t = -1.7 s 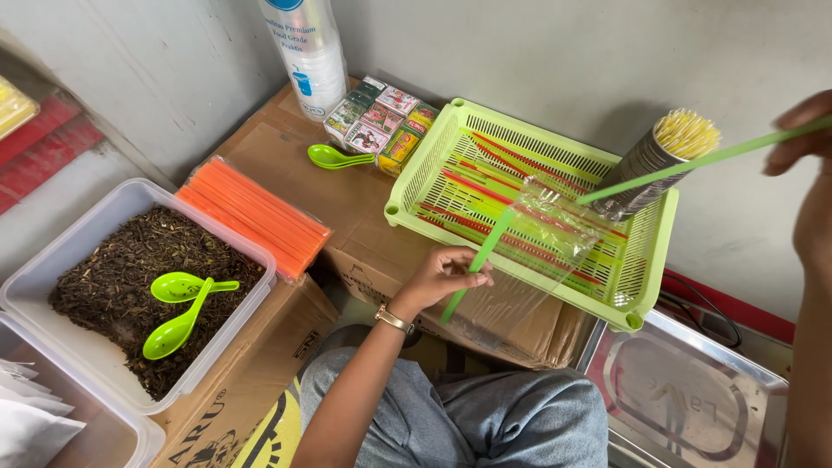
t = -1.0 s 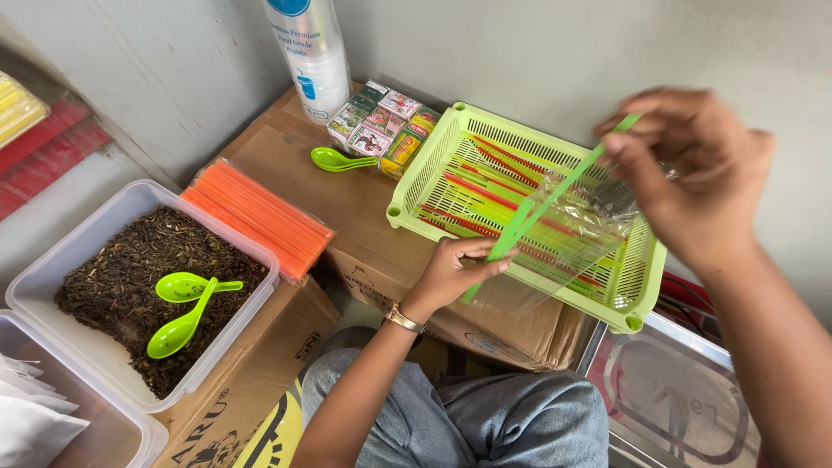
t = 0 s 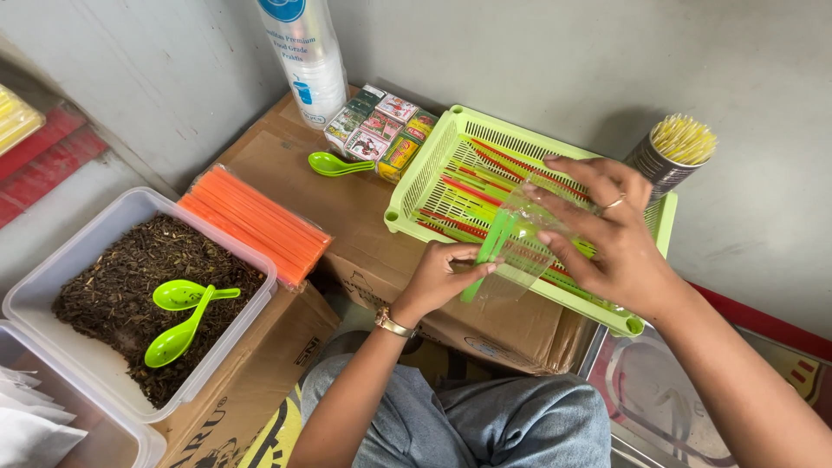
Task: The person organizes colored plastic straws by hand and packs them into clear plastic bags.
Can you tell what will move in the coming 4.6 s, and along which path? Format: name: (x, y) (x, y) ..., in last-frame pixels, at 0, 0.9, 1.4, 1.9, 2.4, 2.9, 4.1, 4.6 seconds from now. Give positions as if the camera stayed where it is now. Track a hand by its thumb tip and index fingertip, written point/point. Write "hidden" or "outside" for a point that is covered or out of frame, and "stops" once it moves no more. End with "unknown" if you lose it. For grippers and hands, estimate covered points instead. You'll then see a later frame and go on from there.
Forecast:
clear plastic bag with green straws: (514, 247) (499, 233) (485, 231) (477, 224) (484, 229) (489, 233) (507, 231) (515, 239)
green plastic straw: hidden hidden hidden hidden hidden hidden (583, 222) (692, 146)
left hand: (495, 270)/(502, 257) (474, 256)/(482, 246) (468, 255)/(474, 246) (464, 256)/(470, 248) (469, 258)/(474, 250) (469, 260)/(476, 252) (480, 234)/(489, 232) (491, 244)/(494, 248)
right hand: (538, 234)/(525, 203) (545, 273)/(539, 261) (538, 258)/(537, 232) (548, 251)/(546, 233) (542, 248)/(538, 230) (544, 246)/(545, 238) (592, 202)/(585, 210) (738, 204)/(710, 145)

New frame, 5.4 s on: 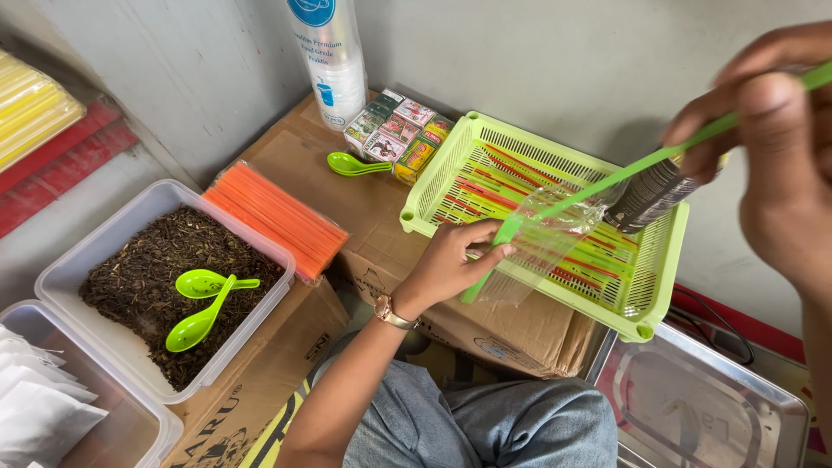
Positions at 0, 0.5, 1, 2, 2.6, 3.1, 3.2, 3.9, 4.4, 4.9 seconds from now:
clear plastic bag with green straws: (528, 247) (535, 250) (527, 247) (520, 242) (528, 240) (505, 234) (499, 234) (474, 223) (477, 222) (490, 228)
green plastic straw: (676, 148) (626, 152) (544, 195) hidden hidden hidden hidden hidden hidden hidden
green plastic straw: hidden hidden hidden hidden hidden hidden hidden (517, 251) (540, 215) (640, 215)
left hand: (511, 251)/(517, 238) (513, 252)/(509, 256) (517, 250)/(522, 250) (516, 235)/(506, 253) (504, 259)/(511, 244) (484, 255)/(489, 239) (480, 253)/(485, 237) (465, 242)/(468, 230) (465, 243)/(469, 230) (472, 247)/(477, 235)
right hand: (761, 83)/(727, 80) (621, 136)/(624, 107) (569, 169)/(593, 125) (546, 240)/(571, 158) (542, 260)/(539, 249) (562, 275)/(555, 266) (561, 268)/(556, 260) (557, 261)/(554, 248) (567, 249)/(568, 241) (594, 239)/(586, 235)

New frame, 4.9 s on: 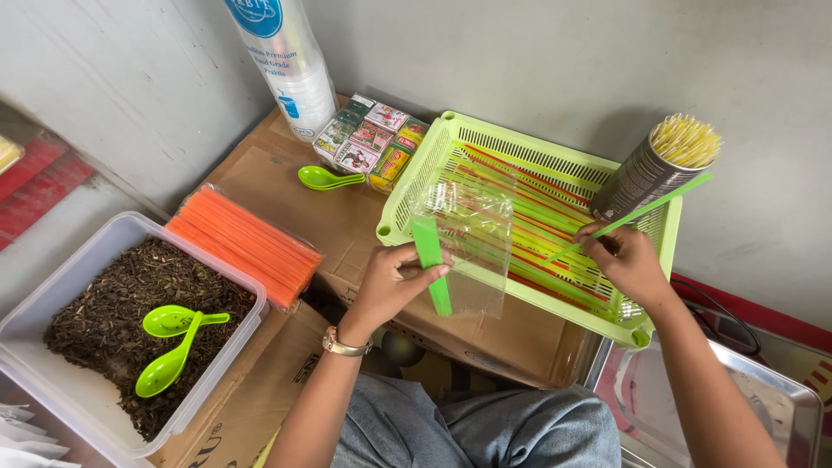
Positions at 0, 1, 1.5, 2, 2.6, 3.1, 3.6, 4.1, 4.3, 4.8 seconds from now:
clear plastic bag with green straws: (464, 247) (501, 252) (506, 263) (514, 269) (516, 274) (493, 271) (507, 267) (510, 266) (505, 259) (490, 261)
green plastic straw: (630, 216) (605, 223) hidden hidden (578, 218) (488, 288) (486, 287) hidden hidden hidden
left hand: (447, 270)/(451, 256) (479, 265)/(480, 266) (482, 276)/(491, 261) (488, 286)/(495, 280) (493, 283)/(495, 277) (489, 276)/(489, 279) (493, 289)/(483, 297) (486, 282)/(487, 283) (478, 296)/(480, 294) (484, 296)/(482, 292)
right hand: (583, 243)/(575, 240) (606, 212)/(603, 217) unknown

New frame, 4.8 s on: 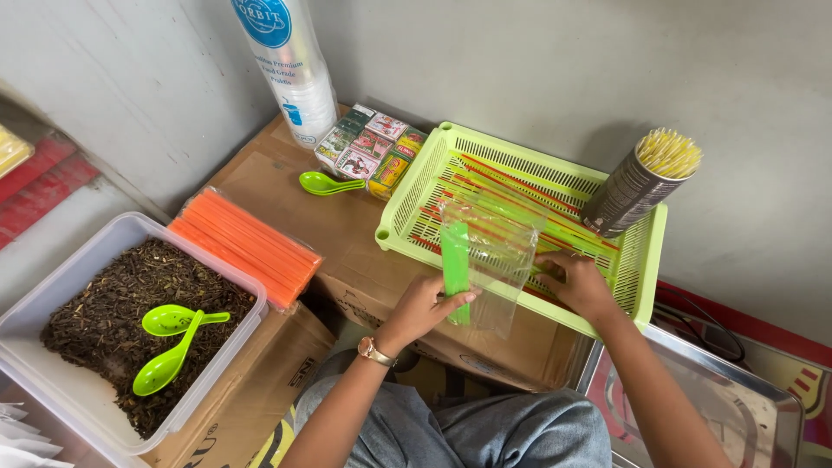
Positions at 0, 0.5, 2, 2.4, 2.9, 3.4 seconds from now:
clear plastic bag with green straws: (484, 263) (487, 261) (510, 260) (506, 262) stops
green plastic straw: hidden hidden (601, 238) (665, 198) (670, 186) (687, 153)
left hand: (477, 296)/(476, 293) (475, 306)/(480, 300) (489, 285)/(498, 258) (486, 290)/(494, 264) (488, 286)/(496, 275) (492, 287)/(501, 274)
right hand: (540, 278)/(536, 261) (554, 259)/(547, 236) (608, 227)/(609, 237) (669, 195)/(684, 187) (695, 176)/(689, 176) (776, 108)/(749, 87)

